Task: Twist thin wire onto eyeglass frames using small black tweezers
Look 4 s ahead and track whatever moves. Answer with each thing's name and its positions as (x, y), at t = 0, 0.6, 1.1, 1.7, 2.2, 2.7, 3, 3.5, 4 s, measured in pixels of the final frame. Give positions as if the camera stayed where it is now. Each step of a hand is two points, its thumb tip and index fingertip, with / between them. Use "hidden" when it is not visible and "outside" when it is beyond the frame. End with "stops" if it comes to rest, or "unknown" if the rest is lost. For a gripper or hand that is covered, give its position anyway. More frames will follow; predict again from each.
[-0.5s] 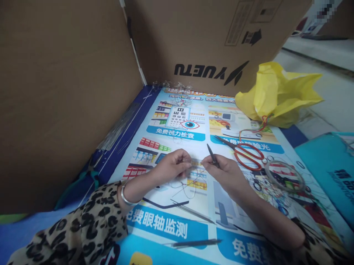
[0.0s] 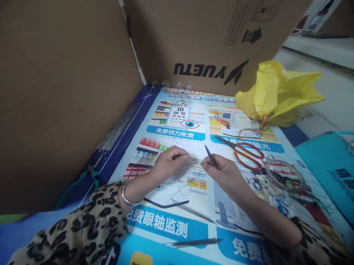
small black pliers-like tweezers: (212, 158) (210, 159) (207, 164) (205, 166) (208, 162) (208, 163) (210, 161) (207, 163) (206, 163)
left hand: (190, 158)/(189, 159) (189, 158)/(186, 158) (192, 160)/(188, 160) (190, 159)/(186, 159) (191, 163)/(189, 164) (186, 164)/(190, 167) (187, 164)/(190, 166) (191, 161)/(188, 163) (191, 159)/(188, 163)
right hand: (203, 164)/(204, 167) (202, 165)/(203, 169) (200, 167)/(201, 171) (198, 169)/(201, 174) (200, 166)/(201, 171) (201, 167)/(202, 170) (202, 165)/(203, 169) (206, 166)/(204, 166) (206, 166)/(203, 166)

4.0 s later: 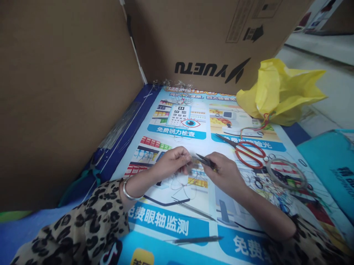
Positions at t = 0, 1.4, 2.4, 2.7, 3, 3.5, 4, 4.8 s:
left hand: (193, 157)/(189, 161) (190, 158)/(188, 160) (188, 150)/(186, 153) (192, 154)/(188, 156) (190, 153)/(189, 159) (189, 153)/(188, 158) (189, 153)/(188, 159) (187, 153)/(186, 160)
right hand: (207, 165)/(204, 165) (208, 166)/(209, 168) (202, 162)/(207, 171) (201, 165)/(207, 172) (202, 163)/(207, 170) (202, 164)/(208, 171) (202, 165)/(205, 170) (203, 165)/(205, 166)

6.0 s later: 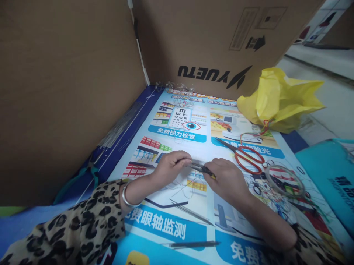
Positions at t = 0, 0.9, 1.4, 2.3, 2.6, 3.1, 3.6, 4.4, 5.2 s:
left hand: (190, 160)/(192, 163) (191, 162)/(192, 164) (192, 164)/(192, 170) (194, 163)/(193, 168) (192, 165)/(193, 169) (193, 163)/(194, 167) (193, 162)/(192, 168) (192, 165)/(191, 170) (192, 162)/(192, 165)
right hand: (205, 171)/(207, 173) (206, 171)/(207, 172) (208, 168)/(209, 169) stops

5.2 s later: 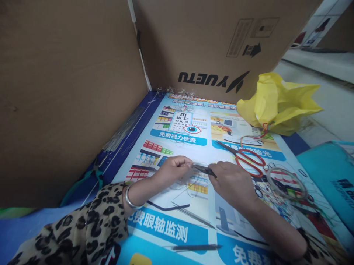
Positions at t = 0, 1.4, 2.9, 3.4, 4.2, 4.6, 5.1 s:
small black pliers-like tweezers: (205, 170) (205, 172) (207, 179) (202, 180) (200, 182) stops
thin looped wire frame: (190, 176) (190, 180) (190, 193) (183, 192) (182, 194) stops
left hand: (193, 165)/(193, 168) (193, 167)/(193, 173) (198, 182)/(194, 188) (190, 183)/(190, 188) (187, 187)/(188, 192) (185, 189)/(186, 192) (184, 188)/(186, 191)
right hand: (211, 171)/(212, 173) (212, 174)/(214, 176) (214, 176)/(214, 178) (208, 172)/(209, 177) (205, 175)/(204, 178) (204, 173)/(206, 176) (207, 177)/(207, 180)

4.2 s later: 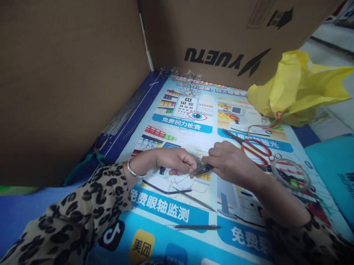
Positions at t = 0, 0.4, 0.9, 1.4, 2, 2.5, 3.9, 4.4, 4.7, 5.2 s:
small black pliers-like tweezers: (204, 169) (203, 170) (204, 171) (204, 172) (205, 173) (206, 172) (198, 165) (208, 159) (213, 155) (214, 152)
thin looped wire frame: (185, 180) (184, 180) (184, 180) (184, 180) (184, 181) (185, 179) (189, 156) (185, 155) stops
left hand: (192, 173)/(192, 178) (189, 175)/(190, 178) (188, 175)/(190, 177) (187, 176)/(190, 178) (188, 175)/(191, 178) (190, 171)/(191, 176) (189, 166)/(190, 146) (174, 144)/(181, 139) (169, 140)/(176, 140) (170, 144)/(173, 142)
right hand: (209, 163)/(208, 165) (209, 160)/(210, 164) (211, 164)/(210, 168) (213, 167)/(213, 171) (214, 170)/(213, 174) (217, 172)/(217, 175) (201, 167)/(192, 157) (207, 160)/(201, 152) (208, 156)/(204, 150) (208, 154)/(206, 148)

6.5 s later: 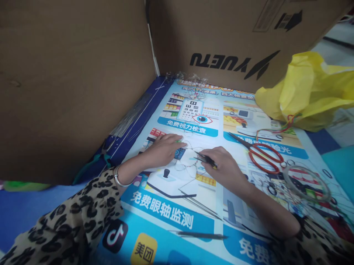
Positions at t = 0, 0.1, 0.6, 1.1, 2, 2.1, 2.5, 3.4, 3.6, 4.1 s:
small black pliers-like tweezers: (207, 160) (207, 160) (206, 160) (207, 160) (207, 160) (206, 160) (208, 160) (208, 160) (212, 160) (202, 174)
thin looped wire frame: (188, 158) (188, 158) (189, 158) (190, 158) (190, 157) (190, 156) (190, 155) (190, 154) (192, 154) (195, 155)
left hand: (173, 151)/(186, 145) (172, 151)/(186, 145) (175, 153)/(185, 154) (184, 178)/(190, 178) (178, 162)/(182, 162) (176, 161)/(182, 161) (173, 157)/(181, 155) (172, 155)/(183, 152) (176, 155)/(183, 151) (185, 167)/(190, 167)
right hand: (205, 162)/(199, 157) (206, 162)/(199, 157) (204, 163)/(198, 157) (205, 162)/(198, 156) (206, 162)/(199, 156) (207, 162)/(198, 156) (209, 163)/(199, 156) (208, 163)/(200, 156) (210, 162)/(202, 155) (205, 174)/(193, 168)

